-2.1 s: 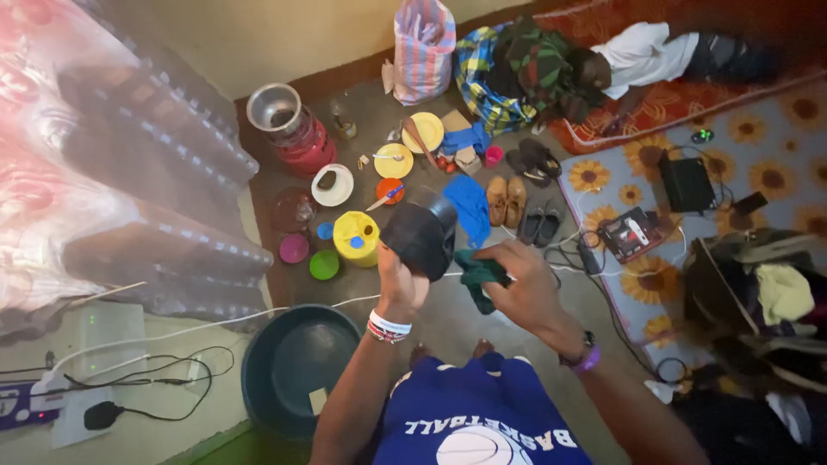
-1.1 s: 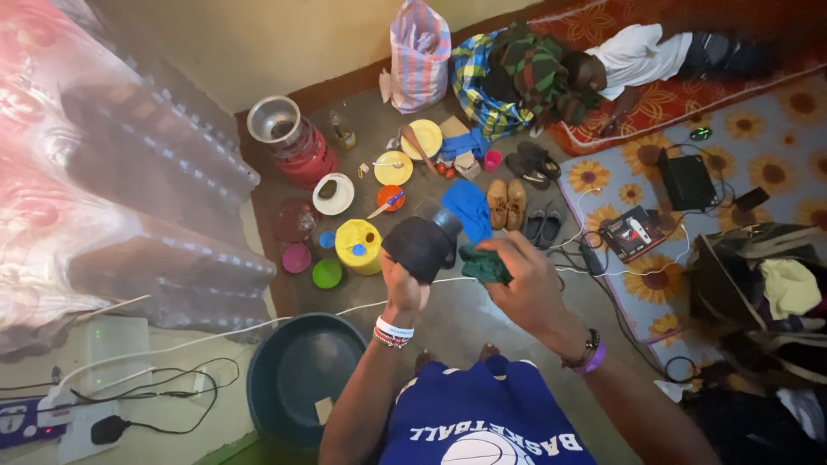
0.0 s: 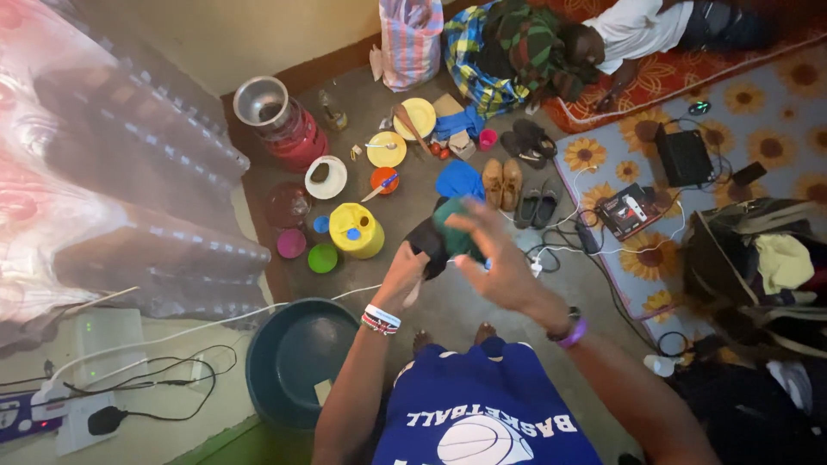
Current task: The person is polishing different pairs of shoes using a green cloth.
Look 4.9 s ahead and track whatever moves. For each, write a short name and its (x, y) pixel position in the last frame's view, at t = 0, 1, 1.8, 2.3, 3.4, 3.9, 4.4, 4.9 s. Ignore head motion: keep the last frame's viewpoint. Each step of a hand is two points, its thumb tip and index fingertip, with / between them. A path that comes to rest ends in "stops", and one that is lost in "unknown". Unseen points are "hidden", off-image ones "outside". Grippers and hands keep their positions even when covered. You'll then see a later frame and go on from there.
green cloth: (456, 226) (474, 214) (499, 184) (472, 240) (654, 187) (605, 265) (743, 330) outside
black suede shoe: (429, 243) (448, 229) (465, 214) (435, 194) (541, 238) (621, 241) (649, 322) (696, 433)
left hand: (435, 250)/(440, 236) (479, 285)/(474, 233) (475, 268)/(473, 262) (434, 218)/(449, 206) (537, 282)/(549, 260) (581, 285)/(600, 265) (616, 354)/(648, 328) (639, 426)/(677, 437)
right hand: (462, 260)/(454, 222) (486, 233)/(470, 212) (503, 218)/(490, 182) (475, 286)/(457, 250) (627, 231)/(646, 179) (579, 304)/(594, 264) (680, 350)/(736, 325) outside

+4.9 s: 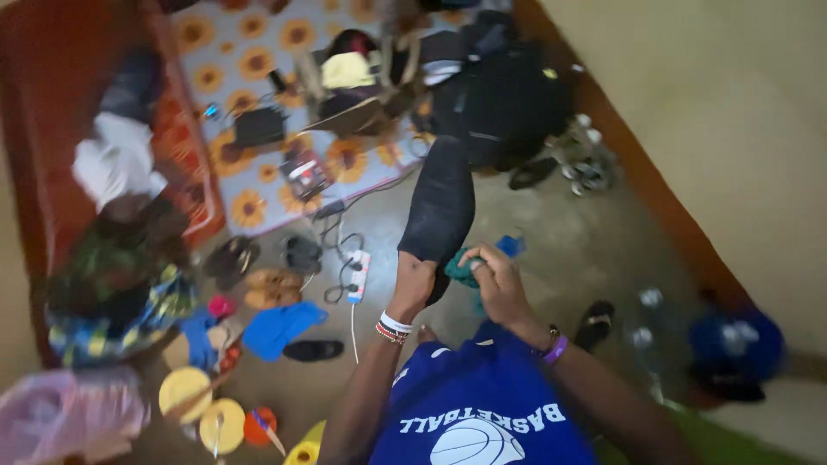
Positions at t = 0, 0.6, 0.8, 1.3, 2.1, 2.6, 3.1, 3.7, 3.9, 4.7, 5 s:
green cloth: (464, 269) (560, 262) (585, 261) (593, 241) (584, 173) (570, 188) (549, 210) (537, 215) stops
black suede shoe: (439, 213) (562, 209) (594, 208) (622, 183) (610, 124) (600, 137) (574, 170) (556, 186) stops
left hand: (438, 258)/(444, 228) (531, 247)/(524, 255) (576, 247)/(569, 251) (592, 190)/(595, 172) (583, 125)/(592, 118) (574, 141)/(581, 136) (558, 168)/(563, 166) (542, 183)/(546, 181) (538, 185)/(542, 183) (535, 187)/(538, 184) (532, 185)/(529, 184)
right hand: (475, 263)/(467, 264) (546, 255)/(562, 251) (572, 252)/(583, 251) (590, 231)/(601, 229) (579, 168)/(589, 167) (573, 175)/(582, 174) (550, 200)/(556, 200) (533, 211)/(538, 211) (533, 210)/(537, 211) (536, 208)/(539, 207) (538, 205)/(544, 207)

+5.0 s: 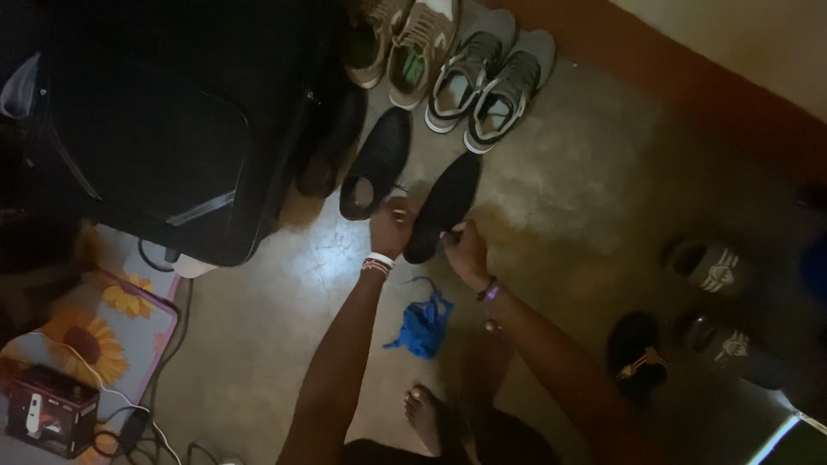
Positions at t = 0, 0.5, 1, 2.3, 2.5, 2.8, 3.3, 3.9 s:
green cloth: (454, 238) (425, 238) (463, 212) outside outside outside outside outside
black suede shoe: (445, 204) (457, 217) (457, 217) (457, 217) (457, 217) (457, 217) hidden hidden
shiny black leather lace-up shoe: (376, 163) (376, 163) (385, 165) (395, 247) (370, 297) (336, 294) (328, 341) (327, 336)
left hand: (411, 209)/(408, 205) (402, 211)/(389, 174) (381, 191)/(357, 194) outside/(289, 462) outside outside outside outside
right hand: (443, 232)/(456, 227) (412, 222)/(419, 220) (463, 192)/(471, 192) outside outside outside unknown

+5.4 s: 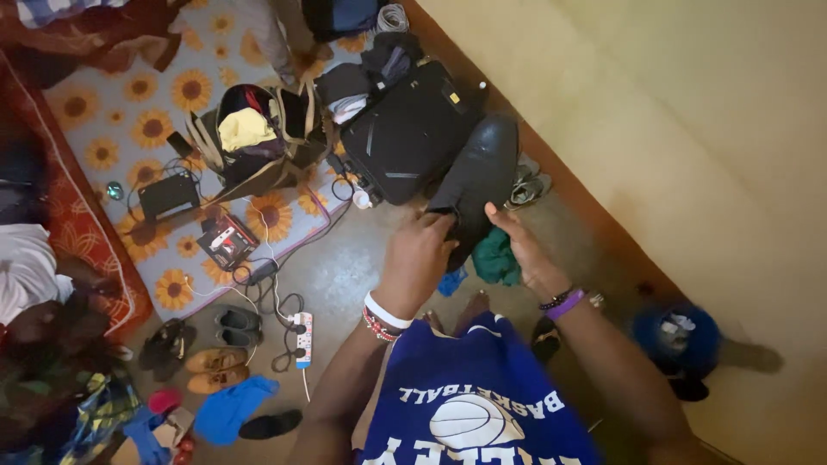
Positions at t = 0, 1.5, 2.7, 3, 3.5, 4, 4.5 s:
green cloth: (496, 257) (502, 280) (488, 307) (493, 311) (493, 301) (488, 308) (488, 314)
shiny black leather lace-up shoe: (474, 185) (501, 213) (463, 245) (461, 247) (467, 237) stops
left hand: (452, 245)/(452, 222) (476, 271)/(460, 254) (445, 279)/(455, 287) (442, 272)/(449, 276) (444, 283)/(439, 286) (441, 282)/(453, 277) (441, 285)/(440, 288)
right hand: (495, 208)/(480, 208) (510, 236)/(494, 227) (478, 266)/(457, 265) (485, 269)/(492, 293) (479, 260)/(464, 263) (477, 263)/(456, 260) (478, 271)/(460, 266)

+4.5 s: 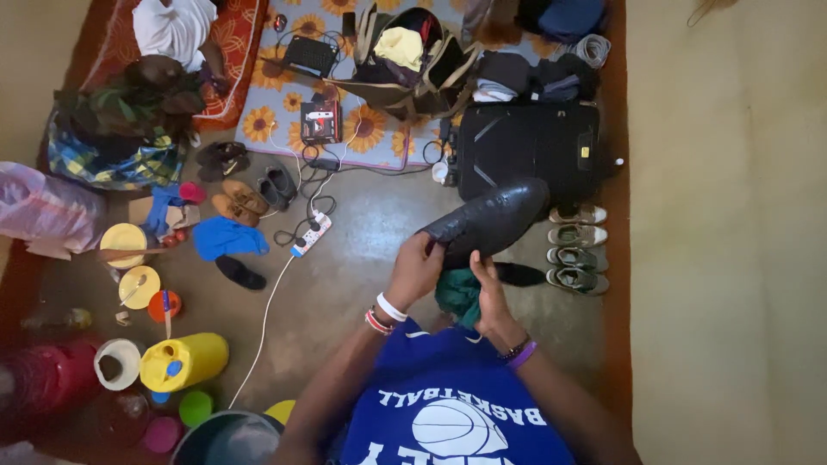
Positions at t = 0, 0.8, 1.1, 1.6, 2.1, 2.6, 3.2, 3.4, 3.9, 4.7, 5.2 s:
green cloth: (457, 294) (458, 296) (462, 305) (467, 301) (445, 305) (432, 272) (473, 271) (494, 270) (511, 262) stops
shiny black leather lace-up shoe: (486, 223) (482, 225) (485, 230) (490, 226) (462, 234) (465, 226) (489, 244) (497, 250) (503, 244) stops
left hand: (439, 243)/(436, 246) (451, 262)/(463, 240) (470, 242)/(473, 240) (468, 268)/(449, 266) (452, 245)/(463, 249) (447, 219)/(453, 217) (489, 230)/(493, 232) (496, 246)/(486, 250) (516, 241)/(509, 245) (517, 241)/(513, 244) (517, 244)/(516, 242)
right hand: (476, 254)/(466, 243) (479, 257)/(465, 246) (482, 263)/(468, 251) (489, 264)/(471, 255) (462, 263)/(451, 252) (455, 243)/(453, 230) (498, 253)/(490, 246) (515, 254)/(507, 249) (523, 248)/(522, 251) (515, 249)/(514, 247) (519, 248)/(515, 243)

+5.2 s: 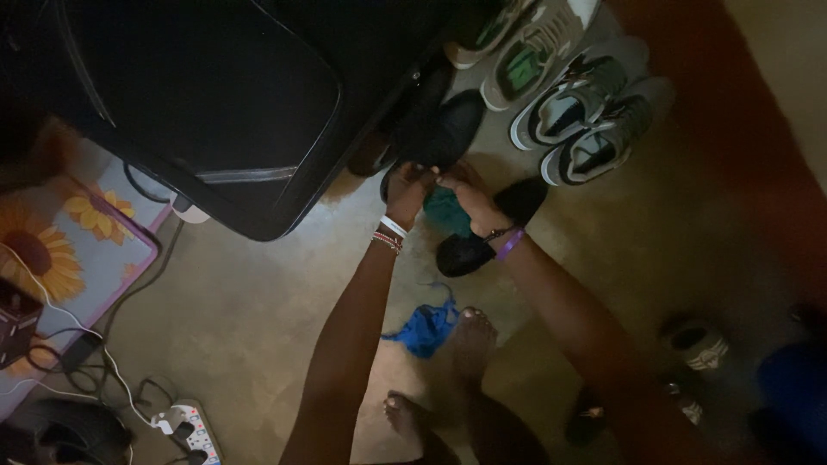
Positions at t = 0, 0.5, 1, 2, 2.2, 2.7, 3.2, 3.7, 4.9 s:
green cloth: (447, 211) (448, 216) (451, 236) outside outside outside outside outside outside
left hand: (436, 171)/(433, 167) (422, 175)/(412, 159) (428, 224)/(430, 212) outside outside outside outside outside outside
right hand: (444, 175)/(435, 167) (445, 181)/(447, 169) (461, 192)/(453, 182) outside outside outside outside outside outside

